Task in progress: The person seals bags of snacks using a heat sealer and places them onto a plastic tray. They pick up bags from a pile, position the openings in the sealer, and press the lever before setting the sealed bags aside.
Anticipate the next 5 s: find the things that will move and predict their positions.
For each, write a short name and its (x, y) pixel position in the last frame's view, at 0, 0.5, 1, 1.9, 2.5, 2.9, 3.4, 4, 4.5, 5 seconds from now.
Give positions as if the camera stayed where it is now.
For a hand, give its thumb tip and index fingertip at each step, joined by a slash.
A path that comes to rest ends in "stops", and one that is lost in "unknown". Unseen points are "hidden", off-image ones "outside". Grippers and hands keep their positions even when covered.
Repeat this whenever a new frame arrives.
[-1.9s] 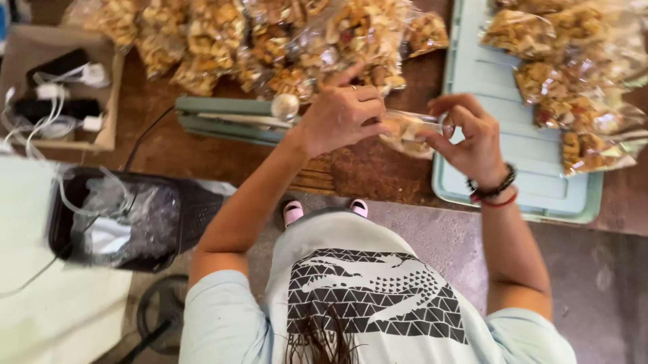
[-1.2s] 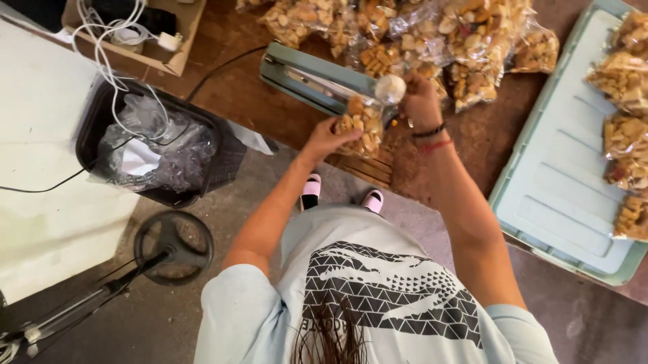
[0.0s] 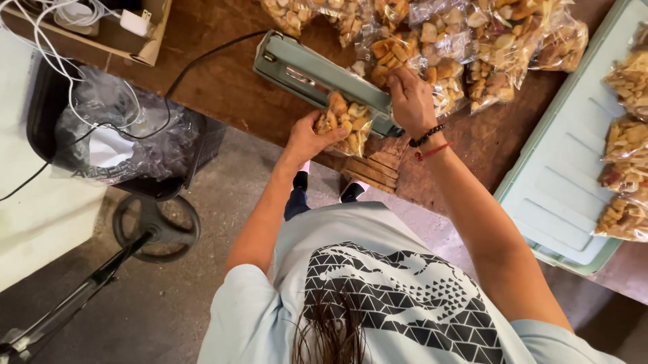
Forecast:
teal heat sealer with lever: (326, 81) (332, 87) (340, 86) (340, 86) (340, 86) (340, 86) (340, 86) (335, 101) (331, 99) (328, 97)
clear bag of snacks: (345, 124) (346, 127) (427, 152) (501, 128) stops
clear bag of snacks: hidden hidden hidden outside outside (469, 170) (360, 146) (344, 140) (339, 140) (335, 135)
left hand: (345, 132)/(334, 115) (342, 136)/(334, 119) (406, 172)/(407, 144) (460, 136)/(448, 107) (463, 162)/(461, 134) (439, 167)/(444, 148) (354, 148)/(352, 137) (340, 141)/(336, 127) (336, 143)/(331, 129) (329, 139)/(326, 126)
right hand: (394, 76)/(389, 76) (389, 73)/(382, 78) (491, 125)/(476, 127) outside outside (510, 140)/(505, 142) (424, 101)/(418, 105) (403, 98)/(397, 104) (404, 99)/(396, 94) (396, 91)/(389, 94)

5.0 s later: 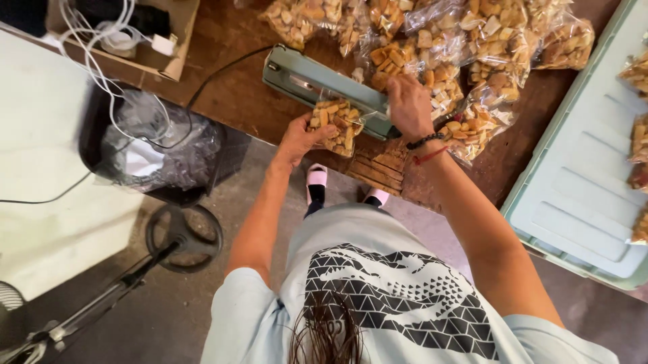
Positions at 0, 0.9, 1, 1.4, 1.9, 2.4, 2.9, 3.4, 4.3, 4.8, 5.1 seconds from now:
teal heat sealer with lever: (329, 89) (344, 91) (344, 91) (344, 91) (344, 91) (344, 91) (344, 91) (344, 91) (344, 91) (344, 91) (340, 78)
clear bag of snacks: (337, 124) (489, 108) (494, 101) (519, 97) (527, 102) stops
clear bag of snacks: (638, 73) (638, 73) (638, 73) (625, 87) (598, 136) (562, 179) (515, 198) (507, 186) (423, 167) (354, 115) (355, 113)
left hand: (332, 129)/(331, 118) (478, 130)/(465, 112) (491, 116)/(475, 100) (513, 114)/(492, 90) (628, 139)/outside (576, 185)/(607, 171) (538, 197)/(564, 199) (516, 187)/(509, 168) (421, 183)/(425, 163) (356, 122)/(356, 110) (356, 118)/(352, 109)
right hand: (393, 78)/(389, 83) (576, 154)/(580, 148) (608, 141)/(619, 136) outside outside (616, 191)/(626, 190) (584, 207)/(589, 204) (573, 209)/(579, 206) (456, 151)/(476, 140) (417, 60)/(413, 63) (394, 66)/(393, 68)

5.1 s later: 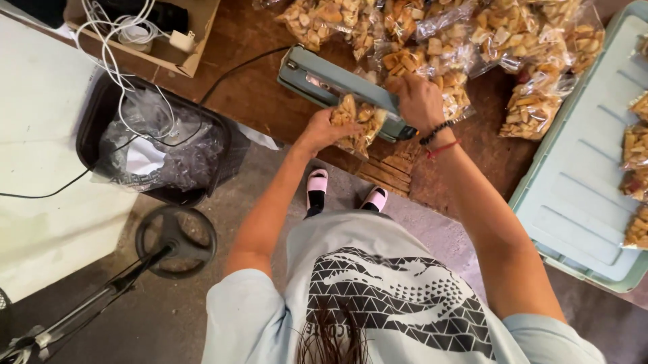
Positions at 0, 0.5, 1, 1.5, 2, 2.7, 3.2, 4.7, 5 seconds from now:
teal heat sealer with lever: (344, 89) (344, 84) (341, 87) (330, 90) stops
clear bag of snacks: (358, 123) (361, 124) (356, 125) (370, 136) (438, 174) (473, 174) (499, 91) (485, 102) (485, 102)
clear bag of snacks: (637, 227) (637, 227) (637, 227) (637, 227) (637, 227) (637, 227) (639, 237) (475, 166) (415, 174)
left hand: (360, 129)/(356, 119) (360, 132)/(353, 119) (357, 131)/(350, 116) (365, 158)/(364, 131) (435, 164)/(442, 152) (480, 165)/(484, 153) (493, 73)/(487, 55) (500, 153)/(498, 147) (427, 175)/(439, 159)
right hand: (400, 78)/(398, 80) (408, 78)/(404, 78) (404, 79)/(400, 79) (440, 60)/(431, 60) (472, 169)/(466, 168) (497, 176)/(484, 179) (626, 222)/(631, 225) (547, 179)/(536, 179) (476, 161)/(466, 163)

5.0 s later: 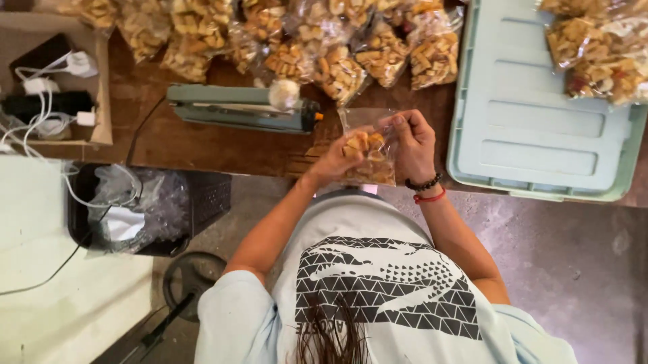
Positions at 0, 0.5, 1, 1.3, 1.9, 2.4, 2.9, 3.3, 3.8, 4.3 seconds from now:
teal heat sealer with lever: (241, 107) (241, 107) (265, 110) (261, 106) (256, 104) (256, 107) (264, 111) stops
clear bag of snacks: (368, 150) (312, 149) (281, 137) (280, 136) (280, 135) (275, 135) (302, 136) (392, 95) (360, 77) (362, 87)
clear bag of snacks: (575, 42) (575, 42) (575, 42) (575, 42) (575, 42) (575, 42) (575, 42) (575, 42) (582, 62) (631, 31)
left hand: (361, 147)/(370, 128) (304, 149)/(306, 141) (270, 137)/(274, 132) (269, 135)/(272, 130) (269, 140)/(272, 133) (272, 139)/(271, 131) (301, 155)/(299, 136) (386, 109)/(382, 102) (383, 87)/(363, 73) (422, 95)/(409, 70)
right hand: (399, 116)/(392, 122) (336, 105)/(339, 108) (301, 80)/(308, 83) (299, 86)/(305, 88) (301, 85)/(300, 79) (295, 84)/(295, 81) (334, 59)/(330, 59) (481, 117)/(473, 116) (625, 54)/(636, 56) outside

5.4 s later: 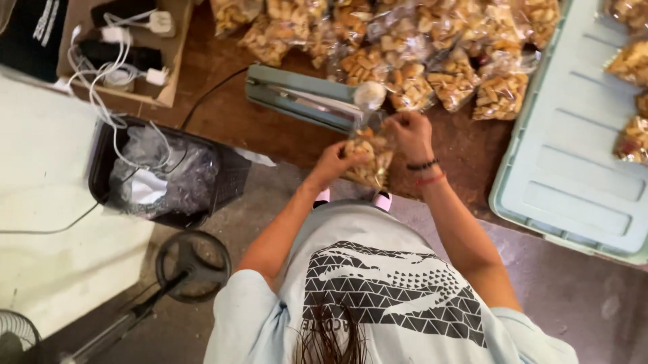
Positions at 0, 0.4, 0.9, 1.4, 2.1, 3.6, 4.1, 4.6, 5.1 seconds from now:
teal heat sealer with lever: (309, 99) (309, 99) (309, 97) (305, 95) (319, 88) stops
clear bag of snacks: (369, 157) (331, 132) (334, 134) (332, 135) (384, 169) hidden hidden hidden hidden
clear bag of snacks: (630, 63) (630, 63) (630, 63) (630, 63) (630, 63) (541, 73) (492, 102) (447, 127) (411, 147)
left hand: (365, 159)/(365, 147) (322, 130)/(320, 124) (321, 132)/(315, 123) (320, 131)/(317, 126) (382, 163)/(385, 157) (492, 107)/(512, 60) (491, 110)/(485, 94) (473, 112)/(471, 84) (419, 149)/(413, 95)
right hand: (390, 122)/(390, 124) (374, 69)/(371, 78) (359, 78)/(364, 84) (356, 81)/(359, 87) (455, 94)/(451, 88) (632, 57)/(638, 58) (545, 127)/(553, 120) (501, 121)/(530, 117) (432, 138)/(440, 137)

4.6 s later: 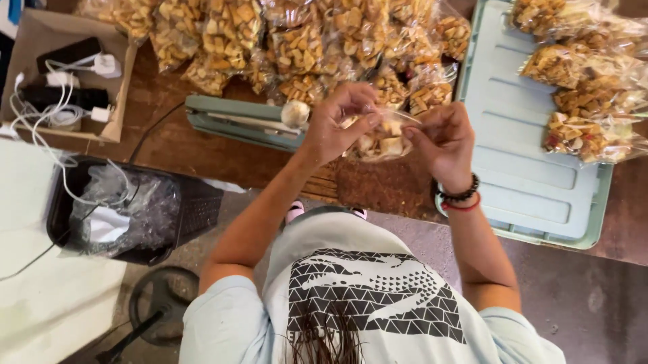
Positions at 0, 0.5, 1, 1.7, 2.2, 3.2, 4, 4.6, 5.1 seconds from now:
clear bag of snacks: (380, 140) (346, 163) (317, 155) (275, 143) (277, 147) (270, 143) (361, 87) (369, 97) (369, 97)
clear bag of snacks: (539, 16) (539, 16) (539, 16) hidden hidden hidden hidden (572, 7) (591, 2)
left hand: (381, 125)/(376, 101) (350, 163)/(337, 115) (313, 156)/(307, 142) (269, 140)/(260, 131) (271, 143)/(260, 135) (268, 145)/(260, 136) (360, 100)/(350, 81) (377, 129)/(364, 109) (388, 141)/(379, 124)
right hand: (410, 130)/(432, 123) (362, 151)/(368, 150) (324, 118)/(323, 121) (290, 95)/(297, 102) (300, 97)/(294, 98) (294, 88)/(293, 90) (460, 129)/(453, 128) (575, 30)/(580, 29) (596, 1)/(596, 8)

